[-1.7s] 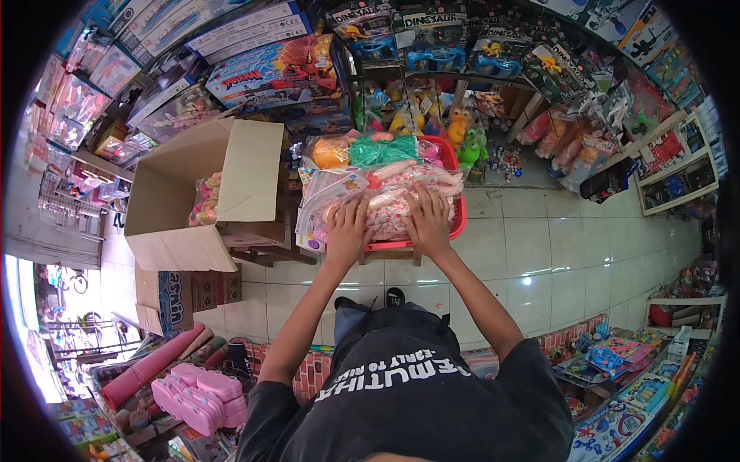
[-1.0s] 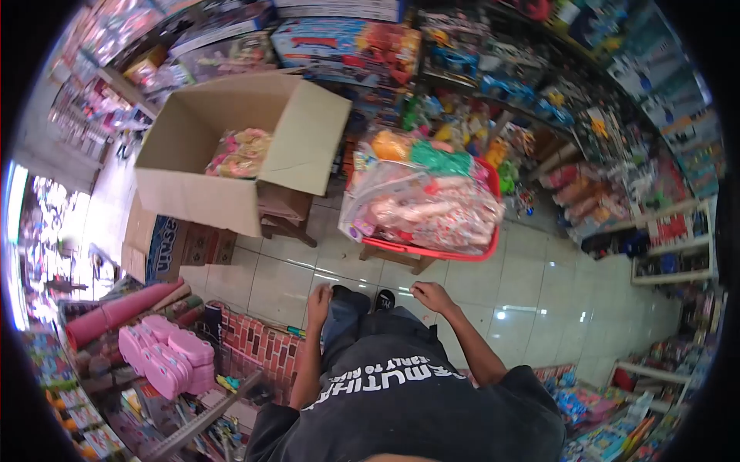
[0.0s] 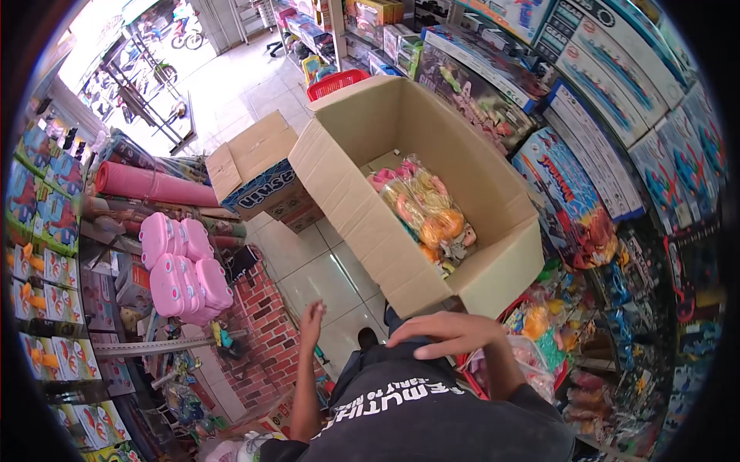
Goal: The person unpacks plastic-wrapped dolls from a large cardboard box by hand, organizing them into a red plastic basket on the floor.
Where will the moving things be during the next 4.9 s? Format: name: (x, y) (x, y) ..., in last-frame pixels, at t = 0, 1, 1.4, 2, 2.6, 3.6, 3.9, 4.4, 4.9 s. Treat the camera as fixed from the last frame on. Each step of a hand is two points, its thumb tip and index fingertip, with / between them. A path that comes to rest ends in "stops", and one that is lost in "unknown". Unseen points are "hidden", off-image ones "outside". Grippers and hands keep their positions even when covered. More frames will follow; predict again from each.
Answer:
wrapped doll in gold dress: (414, 213) (412, 210) (410, 207) (409, 111) (363, 165) (330, 180) (328, 181) (319, 190) (305, 198)
wrapped doll in blue dress: (409, 233) (409, 233) (409, 233) (409, 233) (409, 233) (396, 233) (398, 229) (408, 193) (434, 153)
left hand: (319, 306)/(322, 302) (398, 151)/(395, 147) (395, 147)/(392, 144) (363, 159)/(375, 161) (330, 158)/(345, 153) (306, 188)/(305, 177) (306, 188)/(308, 178) (295, 195)/(303, 183) (283, 200)/(291, 188)
right hand: (415, 353)/(392, 344) (398, 227)/(401, 194) (405, 214)/(408, 187) (444, 135)/(433, 92) (396, 143)/(376, 120) (391, 231)/(405, 219) (397, 229)/(412, 225) (418, 199)/(419, 197) (454, 146)/(451, 131)

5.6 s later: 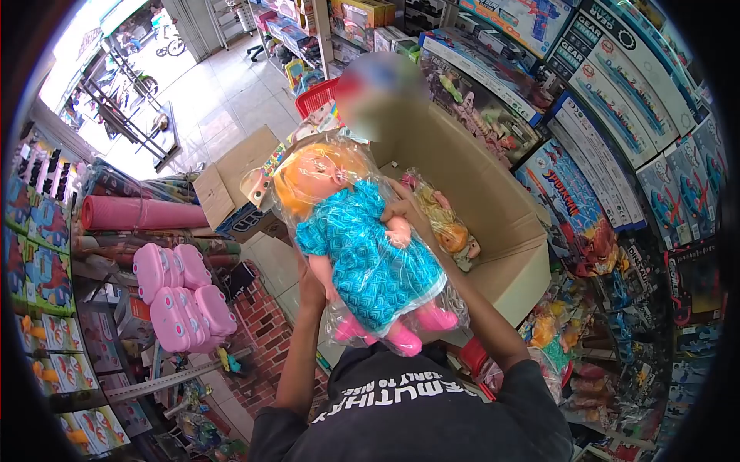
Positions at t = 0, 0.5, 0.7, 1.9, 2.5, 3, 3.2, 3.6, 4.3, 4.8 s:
wrapped doll in gold dress: (353, 231) (373, 229) (373, 222) (381, 223) (404, 275) (444, 326) (481, 360) (499, 398) (482, 455) (498, 453)
wrapped doll in blue dress: (361, 245) (374, 239) (361, 235) (363, 241) (387, 290) (430, 350) (471, 389) (491, 425) outside outside
wrapped doll in gold dress: (439, 214) (439, 214) (439, 214) (448, 193) (479, 284) (516, 343) (542, 372) (545, 398) (541, 443) (599, 422)
left hand: (325, 256)/(313, 231) (324, 239)/(345, 228) (312, 236)/(333, 223) (314, 228)/(338, 219) (338, 269)/(363, 257) (389, 332)/(400, 310) (434, 375)/(446, 351) (459, 424)/(465, 403) outside outside
right hand: (379, 234)/(380, 215) (409, 248)/(390, 207) (437, 211)/(415, 179) (473, 208)/(472, 200) (493, 319)/(512, 279) (543, 356)/(546, 351) (568, 378)/(577, 353) (568, 400)/(572, 369) (559, 441)/(550, 424) (609, 428)/(613, 406)

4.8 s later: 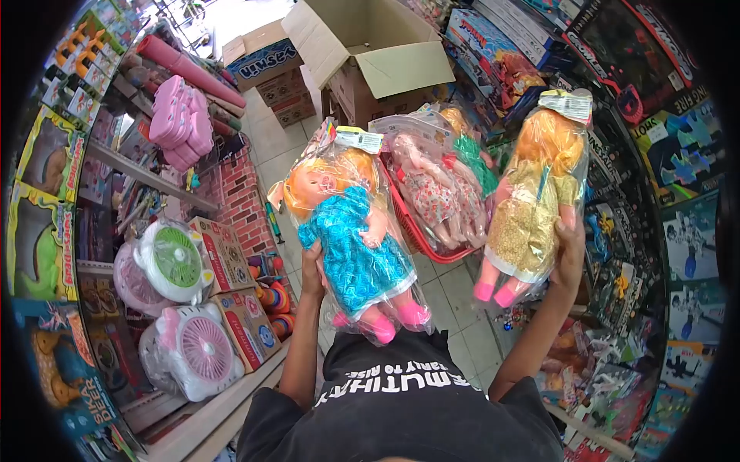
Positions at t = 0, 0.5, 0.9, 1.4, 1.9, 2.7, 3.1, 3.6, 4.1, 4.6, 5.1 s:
wrapped doll in gold dress: (372, 225) (416, 210) (405, 212) (433, 210) (442, 204) (382, 244) (396, 236) (464, 172) (481, 162) (489, 159) (476, 160)
wrapped doll in blue dress: (349, 243) (397, 235) (389, 240) (418, 236) (443, 226) (468, 168) (458, 174) (499, 177) (499, 177) (467, 180) (458, 179)
wrapped doll in gold dress: (534, 202) (539, 162) (484, 153) (485, 155) (523, 153) (523, 153) (523, 153) (523, 153) hidden hidden hidden
left hand: (314, 241)/(329, 227) (364, 242)/(379, 222) (361, 254)/(372, 232) (389, 246)/(400, 226) (413, 242)/(404, 224) (371, 262)/(364, 276) (385, 254)/(378, 266) (446, 187)/(437, 176) (484, 174)/(466, 144) (463, 169)/(444, 145) (453, 170)/(439, 149)
right hand: (560, 221)/(557, 193) (543, 163)/(543, 141) (470, 188)/(477, 148) (472, 184)/(483, 147) (477, 223)/(465, 182) (481, 176)/(484, 154) (470, 182)/(474, 160) (508, 164)/(498, 139) (496, 164)/(493, 138) (503, 151)/(495, 125) (486, 147)/(477, 129)

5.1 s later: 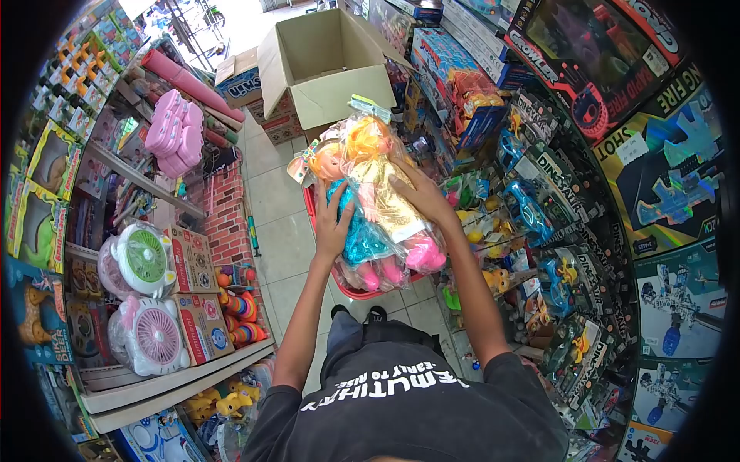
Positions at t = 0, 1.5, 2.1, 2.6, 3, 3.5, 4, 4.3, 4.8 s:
red plastic basket: (365, 229) (371, 247) (373, 319) (351, 378) (374, 435) outside outside outside outside
wrapped doll in gold dress: (386, 194) (396, 217) (390, 307) (379, 395) outside outside outside outside outside
wrapped doll in blue dress: (351, 215) (346, 238) (334, 294) (334, 345) (379, 410) outside outside outside outside
left hand: (354, 204)/(344, 182) (316, 235)/(320, 223) (306, 277)/(323, 267) (325, 322)/(346, 321) (382, 381)/(396, 382) outside outside outside outside
right hand: (395, 179)/(395, 159) (432, 215)/(425, 203) (434, 318)/(443, 297) unknown

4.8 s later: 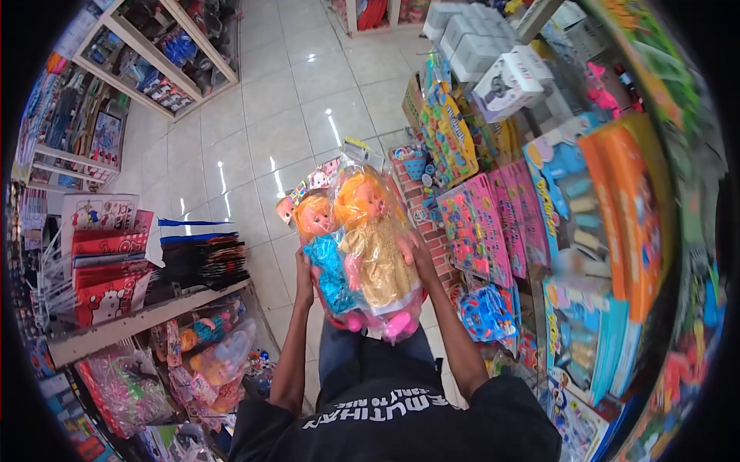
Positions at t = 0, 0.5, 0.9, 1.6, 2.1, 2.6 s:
red plastic basket: (363, 266) (372, 205) (375, 188) stops
wrapped doll in gold dress: (375, 248) (378, 189) (389, 179) stops
wrapped doll in blue dress: (330, 263) (349, 206) (364, 191) stops
left hand: (304, 255)/(310, 244) (332, 199)/(338, 196) (346, 183)/(346, 183) (341, 241)/(339, 246) (335, 282)/(337, 288) (327, 354)/(331, 350)
right hand: (408, 242)/(408, 225) (400, 194)/(401, 185) (401, 182)/(401, 176) (404, 204)/(410, 202) (404, 268)/(406, 267) (398, 274)/(402, 276)

